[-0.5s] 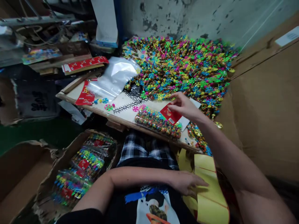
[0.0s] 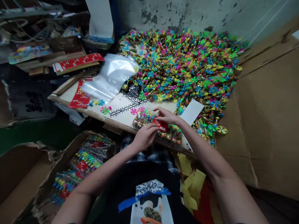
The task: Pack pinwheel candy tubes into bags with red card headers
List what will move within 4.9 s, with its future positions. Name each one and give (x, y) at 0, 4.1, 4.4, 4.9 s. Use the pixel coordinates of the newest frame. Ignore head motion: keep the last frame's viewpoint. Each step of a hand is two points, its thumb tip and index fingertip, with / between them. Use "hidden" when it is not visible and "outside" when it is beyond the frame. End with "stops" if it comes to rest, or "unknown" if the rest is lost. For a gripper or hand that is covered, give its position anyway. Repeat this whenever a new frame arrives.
clear bag of pinwheel candy tubes: (157, 126) (93, 149) stops
red card label: (160, 124) (98, 145) (96, 147) (96, 153)
left hand: (157, 131)/(161, 129) (91, 151)/(97, 143) (89, 153)/(96, 145) (92, 155)/(96, 152)
right hand: (156, 119)/(153, 113) (92, 144)/(103, 137) (94, 147)/(99, 136) (95, 152)/(99, 144)

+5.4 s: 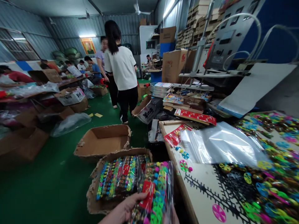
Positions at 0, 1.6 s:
right hand: (173, 199)/(159, 192) (155, 204)/(160, 199)

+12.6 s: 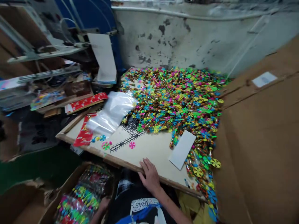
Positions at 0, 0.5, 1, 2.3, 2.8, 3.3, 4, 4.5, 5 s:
right hand: (142, 171)/(140, 162) (139, 129)/(139, 122) (162, 119)/(162, 113) (161, 160)/(161, 154) (176, 157)/(184, 151) (178, 158)/(180, 150) (160, 170)/(158, 164) (159, 170)/(157, 163) (158, 169)/(157, 163)

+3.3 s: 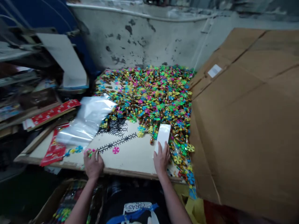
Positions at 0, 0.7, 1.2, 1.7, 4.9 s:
right hand: (157, 151)/(158, 142) (142, 166)/(139, 161) (141, 166)/(139, 161) stops

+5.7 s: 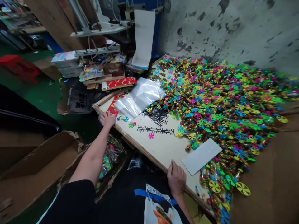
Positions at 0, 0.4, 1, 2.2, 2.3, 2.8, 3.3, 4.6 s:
black plastic holder strip: (156, 130) (156, 130) (160, 128) (160, 137) (169, 139) (169, 151) (153, 145) (166, 153)
pinwheel candy tube: hidden hidden hidden hidden hidden (186, 139) (188, 139) (178, 143)
left hand: (115, 114)/(109, 112) (144, 124)/(143, 120) (152, 132)/(154, 126) (165, 138)/(165, 134) (169, 149)/(167, 143) (167, 146)/(166, 146) (164, 134)/(159, 135) (180, 142)/(176, 142)
right hand: (172, 164)/(172, 161) (173, 165)/(171, 161) (174, 168)/(171, 165) (178, 162)/(176, 156) (179, 156)/(177, 148) (173, 151)/(172, 153) (184, 140)/(181, 136) (175, 146)/(172, 140)

